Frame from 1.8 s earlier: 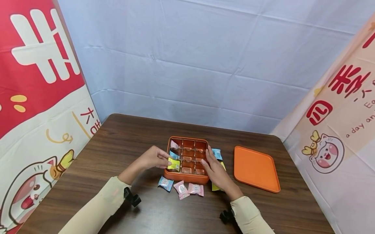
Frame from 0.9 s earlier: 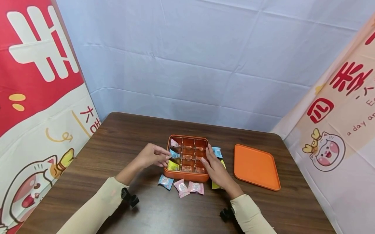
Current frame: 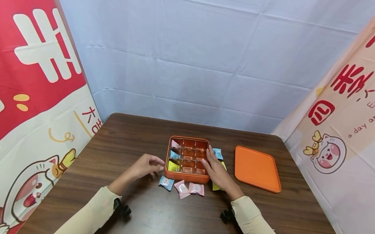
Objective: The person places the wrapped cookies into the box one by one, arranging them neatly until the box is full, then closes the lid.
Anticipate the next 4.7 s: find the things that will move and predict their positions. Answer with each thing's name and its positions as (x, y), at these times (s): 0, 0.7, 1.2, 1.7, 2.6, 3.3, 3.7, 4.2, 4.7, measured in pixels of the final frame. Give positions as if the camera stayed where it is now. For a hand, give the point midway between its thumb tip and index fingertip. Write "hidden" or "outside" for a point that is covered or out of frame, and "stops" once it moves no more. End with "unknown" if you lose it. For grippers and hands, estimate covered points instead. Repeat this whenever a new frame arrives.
blue wrapped cookie: (166, 183) (166, 183) (167, 183) (167, 183) (166, 181) (165, 181) (164, 182) (163, 180) (162, 175)
left hand: (168, 166) (168, 175) (170, 177) (170, 180) (169, 178) (168, 179) (168, 178) (166, 177) (166, 171)

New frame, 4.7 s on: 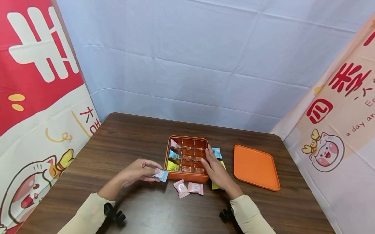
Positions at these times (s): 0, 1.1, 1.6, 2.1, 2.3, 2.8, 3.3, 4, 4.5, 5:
blue wrapped cookie: (161, 175) (164, 159) (168, 156) (172, 153) (173, 154) (177, 153) (179, 152) (182, 152) (183, 151) (185, 151)
left hand: (165, 170) (166, 156) (169, 153) (173, 150) (174, 150) (178, 149) unknown

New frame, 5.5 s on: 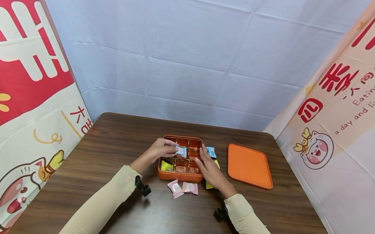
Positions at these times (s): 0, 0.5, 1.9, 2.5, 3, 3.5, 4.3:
left hand: (183, 148) (184, 148) (185, 148) (183, 147) (181, 145) (181, 151) (185, 171)

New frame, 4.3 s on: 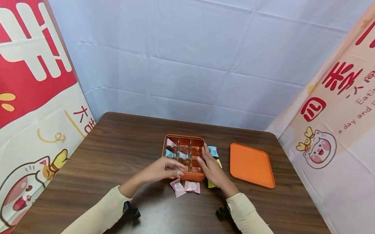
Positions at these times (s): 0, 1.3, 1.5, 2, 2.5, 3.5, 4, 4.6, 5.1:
pink wrapped cookie: (178, 188) (178, 189) (177, 190) (178, 194) (179, 195) (177, 193) (177, 188) (177, 174) (174, 166)
left hand: (187, 170) (185, 189) (185, 190) (185, 192) (186, 193) (182, 194) (183, 186) (179, 172) (176, 163)

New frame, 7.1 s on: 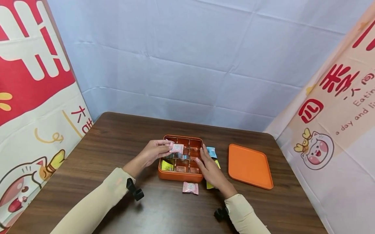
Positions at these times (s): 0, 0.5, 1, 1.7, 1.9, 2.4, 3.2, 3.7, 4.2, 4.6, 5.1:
pink wrapped cookie: (176, 148) (179, 144) (181, 142) (181, 141) (181, 141) (182, 141) (182, 145) stops
left hand: (176, 145) (179, 141) (180, 138) (182, 137) (183, 137) (183, 137) (183, 138) (184, 137) (183, 142) (185, 153) (188, 170)

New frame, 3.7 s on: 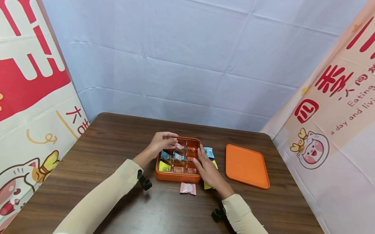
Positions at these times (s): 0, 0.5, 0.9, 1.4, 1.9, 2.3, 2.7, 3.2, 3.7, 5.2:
pink wrapped cookie: (188, 189) (188, 189) (188, 189) (188, 189) (188, 189) (188, 189) (189, 189) (189, 191) (189, 196) (187, 198)
left hand: (181, 138) (181, 142) (183, 153) (186, 170) (190, 184) (191, 185) (192, 187) (193, 191) (192, 196) (192, 198)

